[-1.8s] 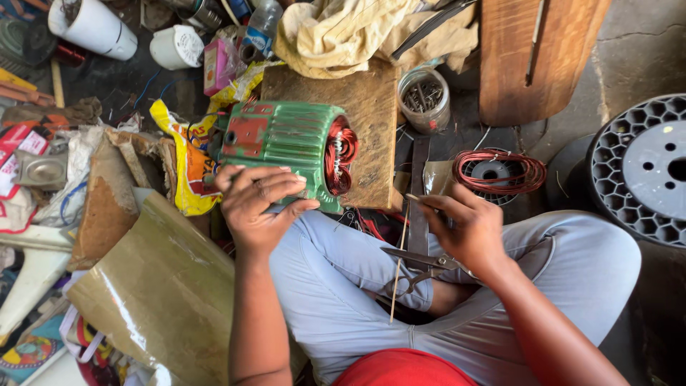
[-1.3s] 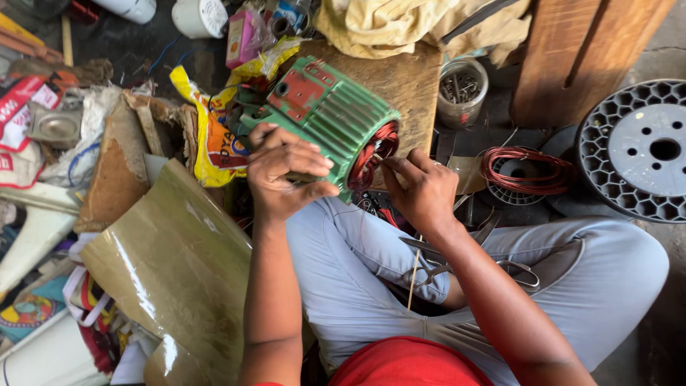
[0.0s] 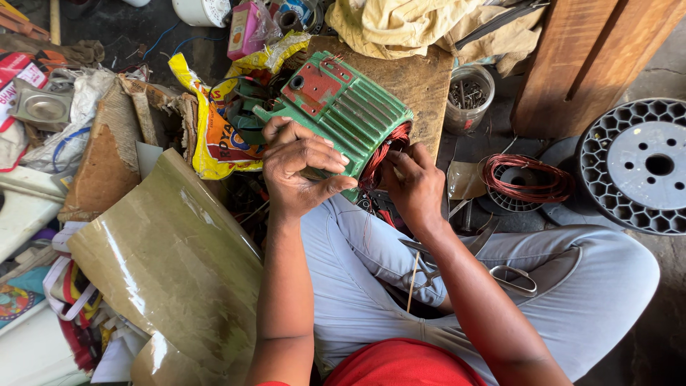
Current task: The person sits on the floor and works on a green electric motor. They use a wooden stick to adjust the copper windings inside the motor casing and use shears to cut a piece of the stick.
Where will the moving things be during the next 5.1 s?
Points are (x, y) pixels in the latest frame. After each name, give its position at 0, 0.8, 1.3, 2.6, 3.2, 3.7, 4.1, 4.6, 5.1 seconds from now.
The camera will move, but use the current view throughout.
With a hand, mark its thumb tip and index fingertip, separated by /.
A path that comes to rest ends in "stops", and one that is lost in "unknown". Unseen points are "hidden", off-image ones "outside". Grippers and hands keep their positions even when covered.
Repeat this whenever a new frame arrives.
green electric motor: (341, 120) (339, 118) (339, 120) (338, 120) (340, 137) stops
flat wooden stick: hidden hidden (387, 160) hidden (403, 223) (398, 240) (374, 218) (365, 222) (390, 238)
large metal shears: (463, 261) (463, 261) (463, 261) (463, 261) (463, 261) (463, 261) (463, 261) (487, 263) (558, 279)
left hand: (358, 182)/(336, 169) (356, 181)/(334, 169) (357, 182)/(333, 170) (358, 179)/(334, 168) (430, 250)/(432, 240) (421, 250)/(428, 238) (400, 236)/(408, 229) (398, 247)/(396, 230) (411, 259)/(421, 257)
right hand: (386, 162)/(389, 156) (391, 164)/(392, 159) (392, 164)/(392, 158) (387, 164)/(388, 156) (449, 241)/(445, 240) (435, 254)/(440, 249) (475, 256)/(478, 240) (491, 294)/(517, 249) (580, 302)/(586, 293)

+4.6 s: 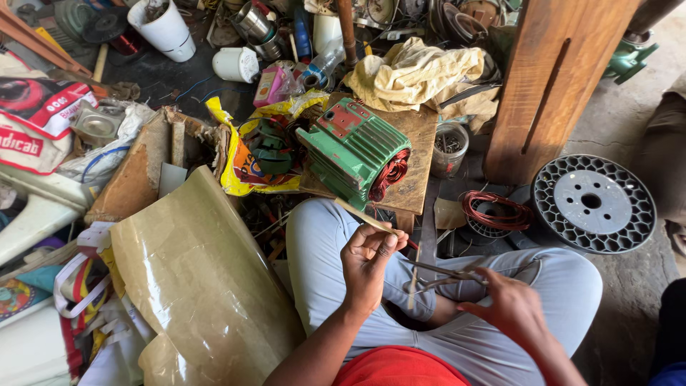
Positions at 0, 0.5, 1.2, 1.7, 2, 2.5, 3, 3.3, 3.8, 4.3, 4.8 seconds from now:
flat wooden stick: (368, 219) (385, 237) (368, 218) (383, 220) (389, 219) (393, 213) (399, 214) (401, 214) (400, 223) (401, 226) (390, 237)
large metal shears: (459, 277) (513, 266) (434, 278) (460, 277) (462, 263) (451, 258) (444, 260) (443, 260) (452, 265) (449, 266) (449, 270)
left hand: (394, 238)/(391, 226) (403, 253)/(410, 252) (392, 230)/(394, 219) (413, 244)/(413, 232) (416, 252)/(415, 245) (419, 248)/(397, 230) (420, 250)/(392, 248) (419, 254)/(388, 251) (413, 256)/(382, 230) (418, 259)/(386, 245) (414, 264)/(393, 243)
right hand: (464, 304)/(481, 265) (530, 284)/(533, 277) (443, 322)/(442, 282) (441, 341)/(479, 268) (453, 316)/(481, 253) (454, 311)/(466, 249) (434, 321)/(458, 249) (430, 323)/(454, 252) (463, 323)/(465, 254) (443, 330)/(462, 252) (461, 327)/(462, 255)

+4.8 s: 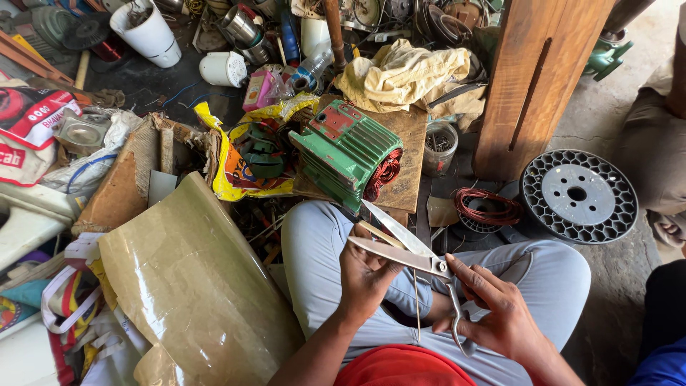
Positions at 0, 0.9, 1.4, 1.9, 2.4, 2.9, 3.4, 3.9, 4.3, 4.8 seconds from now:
flat wooden stick: (382, 235) (385, 233) (380, 235) (388, 236) (393, 238) (390, 237) (392, 239) stops
left hand: (406, 261)/(384, 241) (406, 259)/(370, 249) (399, 264)/(370, 255) (401, 260)/(363, 240) (410, 261)/(378, 255) (403, 259)/(369, 240) (404, 261)/(372, 245) (406, 260)/(372, 240) stops
right hand: (453, 321)/(452, 251) (433, 330)/(449, 250) (455, 323)/(449, 252) (459, 324)/(457, 253) (437, 333)/(451, 250) (459, 320)/(449, 249) (443, 323)/(450, 249) (464, 320)/(455, 252) (461, 327)/(458, 256) (437, 329)/(449, 250)

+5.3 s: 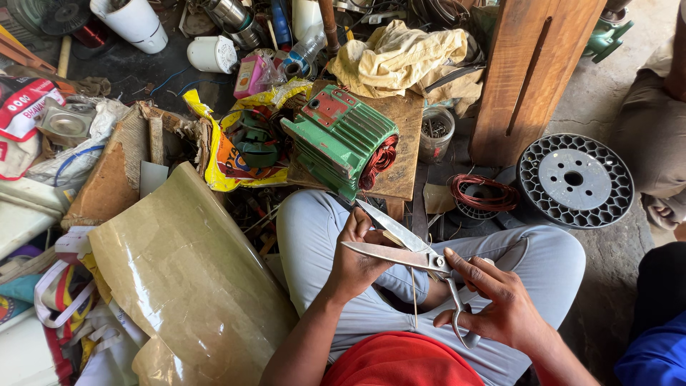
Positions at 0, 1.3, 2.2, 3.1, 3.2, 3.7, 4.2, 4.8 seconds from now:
large metal shears: (436, 262) (435, 259) (435, 260) (439, 261) (438, 261) (439, 261) (442, 265) (453, 253)
left hand: (403, 255)/(368, 235) (407, 253)/(373, 244) (399, 256)/(363, 239) (402, 258)/(368, 236) (396, 255)/(361, 232) (404, 257)/(368, 240) (416, 269)/(385, 242) (410, 248)/(391, 239)
right hand: (447, 322)/(450, 247) (435, 319)/(447, 244) (444, 316)/(448, 246) (460, 315)/(452, 247) (459, 315)/(451, 248) (449, 321)/(450, 247) (446, 324)/(454, 248) (444, 313)/(467, 244)

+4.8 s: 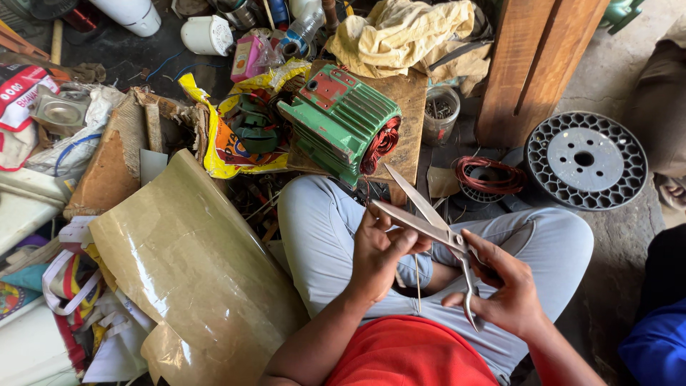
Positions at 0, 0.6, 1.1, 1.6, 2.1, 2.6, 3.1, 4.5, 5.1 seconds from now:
large metal shears: (456, 240) (494, 217) (489, 223) (490, 219) (491, 216) (446, 236) (437, 237) (436, 240) (648, 211)
left hand: (411, 236)/(391, 227) (393, 289)/(396, 283) (400, 303)/(399, 301) (398, 299)/(399, 298) (395, 267)/(404, 267) (402, 225)/(411, 219) (409, 232)/(407, 219) (415, 234)/(414, 224) (397, 224)/(394, 215)
right hand: (446, 300)/(470, 230) (470, 264)/(502, 214) (472, 271)/(500, 220) (476, 267)/(501, 216) (470, 261)/(503, 211) (427, 288)/(457, 227) (430, 281)/(447, 226) (417, 291)/(447, 228) (596, 236)/(644, 224)

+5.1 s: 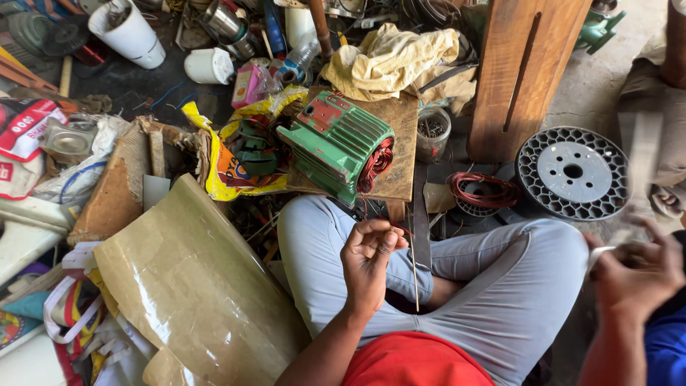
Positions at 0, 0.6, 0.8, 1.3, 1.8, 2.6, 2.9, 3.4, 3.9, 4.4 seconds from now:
flat wooden stick: (394, 232) (362, 235) (363, 234) (372, 227) (377, 232) (371, 176) (371, 172) (370, 169) stops
large metal shears: (635, 214) (585, 284) hidden hidden hidden hidden hidden hidden hidden hidden
left hand: (390, 235)/(387, 227) (373, 241)/(363, 234) (368, 239)/(362, 234) (378, 235)/(374, 225) (380, 236)/(373, 231) (302, 218)/(300, 219) (274, 211)/(279, 212) (279, 213)/(283, 213) (280, 213)/(284, 214) (287, 212)/(290, 213)
right hand: (587, 240)/(631, 227) (562, 282)/(586, 284) (549, 282)/(549, 284) (559, 223)/(563, 223) (384, 244)/(388, 233) (375, 179)/(375, 176) (374, 176)/(374, 175) (370, 174)/(373, 172) stops

